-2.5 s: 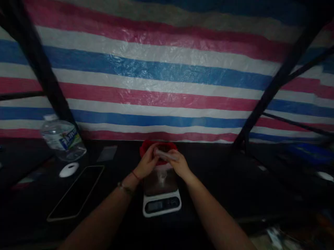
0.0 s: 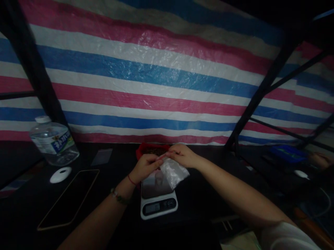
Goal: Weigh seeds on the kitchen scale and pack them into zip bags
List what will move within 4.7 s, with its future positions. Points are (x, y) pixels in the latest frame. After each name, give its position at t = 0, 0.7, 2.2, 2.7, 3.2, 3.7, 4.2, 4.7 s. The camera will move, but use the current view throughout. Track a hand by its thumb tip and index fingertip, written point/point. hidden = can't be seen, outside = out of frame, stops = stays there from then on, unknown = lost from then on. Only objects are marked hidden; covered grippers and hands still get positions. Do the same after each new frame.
clear zip bag with red seal: (173, 172) outside (218, 235) (209, 195) (208, 194) (214, 198) (218, 205) (231, 240)
left hand: (164, 161)/(160, 170) (213, 239)/(187, 229) (217, 217)/(220, 214) (197, 192)/(198, 181) (196, 192)/(198, 184) (206, 194)/(207, 191) (208, 197)/(207, 194) (215, 219)/(212, 228)
right hand: (165, 155)/(170, 163) (207, 226)/(222, 237) (218, 214)/(217, 223) (215, 199)/(213, 191) (211, 199)/(206, 189) (220, 197)/(213, 194) (225, 205)/(217, 200) (215, 217)/(218, 224)

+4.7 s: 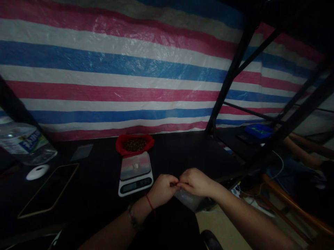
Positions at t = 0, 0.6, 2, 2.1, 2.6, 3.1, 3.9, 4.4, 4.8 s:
clear zip bag with red seal: (189, 199) (188, 200) (98, 169) (101, 169) hidden hidden (93, 166) stops
small clear plastic cup: (136, 166) (136, 166) (136, 166) (136, 166) (136, 166) (136, 166) (136, 166) (127, 128) (128, 147)
left hand: (180, 187)/(178, 193) (180, 190)/(178, 196) (102, 156)/(103, 149) (107, 159)/(112, 153) (112, 167)/(114, 158) (106, 166)/(110, 157) (135, 173)/(140, 158) (129, 130)/(126, 121) (132, 151)/(133, 141)
right hand: (178, 185)/(182, 190) (181, 184)/(190, 192) (153, 142)/(151, 140) (155, 141)/(152, 139) (155, 141)/(152, 139) (152, 143)/(149, 141) (151, 145)/(145, 141) (152, 144)/(148, 141) (151, 144)/(148, 142)

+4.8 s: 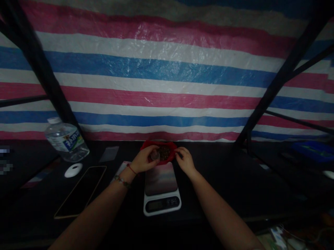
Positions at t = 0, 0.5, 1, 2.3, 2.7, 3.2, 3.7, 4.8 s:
left hand: (158, 161)/(159, 149) (155, 159)/(155, 150) (152, 156)/(153, 152) (153, 156)/(153, 154) (154, 157)/(154, 152) (154, 159)/(156, 153) stops
right hand: (177, 154)/(173, 152) (165, 155)/(159, 152) (157, 154)/(153, 152) unknown

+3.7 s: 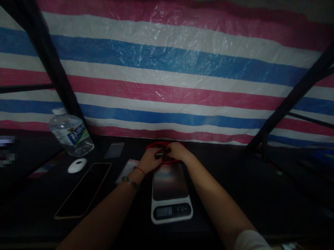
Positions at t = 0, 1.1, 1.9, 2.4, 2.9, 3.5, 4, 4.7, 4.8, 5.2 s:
small clear plastic cup: (160, 153) (160, 154) (157, 150) (155, 149) (156, 150) (156, 149) (155, 149) (171, 154) (174, 156) (174, 157)
left hand: (161, 158)/(166, 151) (161, 158)/(164, 151) (161, 154)/(160, 147) (161, 151)/(156, 145) (161, 152)/(159, 147) (160, 151)/(158, 144) (160, 150)/(156, 142) (166, 156)/(168, 152) (168, 158)/(169, 155) (168, 157)/(168, 157)
right hand: (168, 155)/(166, 154) (167, 151)/(161, 152) (163, 148)/(159, 146) (160, 148)/(156, 144) (160, 148)/(157, 145) (167, 145)/(161, 142) (165, 146)/(157, 141) (172, 159)/(171, 149) (173, 160)/(172, 151) (172, 161)/(171, 153)

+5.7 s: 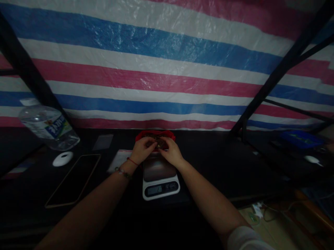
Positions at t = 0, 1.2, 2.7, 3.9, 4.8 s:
small clear plastic cup: (162, 144) (171, 141) (162, 151) (159, 159) (159, 158)
left hand: (156, 143)/(156, 143) (145, 151)/(153, 147) (146, 140)/(146, 144) (153, 145)/(154, 144) (148, 145)/(154, 144)
right hand: (160, 149)/(159, 139) (168, 145)/(168, 136) (162, 158)/(157, 148) (169, 143)/(164, 143) (160, 155)/(158, 147)

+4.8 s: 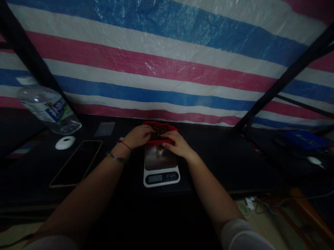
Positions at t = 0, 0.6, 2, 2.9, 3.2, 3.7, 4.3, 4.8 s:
small clear plastic cup: (161, 149) (165, 134) (163, 132) (159, 150) stops
small clear zip bag: hidden hidden hidden hidden hidden hidden (129, 142) (130, 132)
left hand: (150, 135)/(156, 134) (158, 136)/(161, 132) (153, 129)/(156, 127) (148, 130)/(151, 127) (148, 131)/(153, 127) (127, 123)/(123, 118) (135, 145)/(125, 139) (134, 136)/(129, 121)
right hand: (162, 145)/(160, 138) (163, 139)/(161, 128) (160, 135)/(160, 124) (170, 133)/(167, 132) (175, 130)/(171, 131) (175, 130)/(172, 132) (175, 130)/(172, 131) (171, 132)/(168, 132)

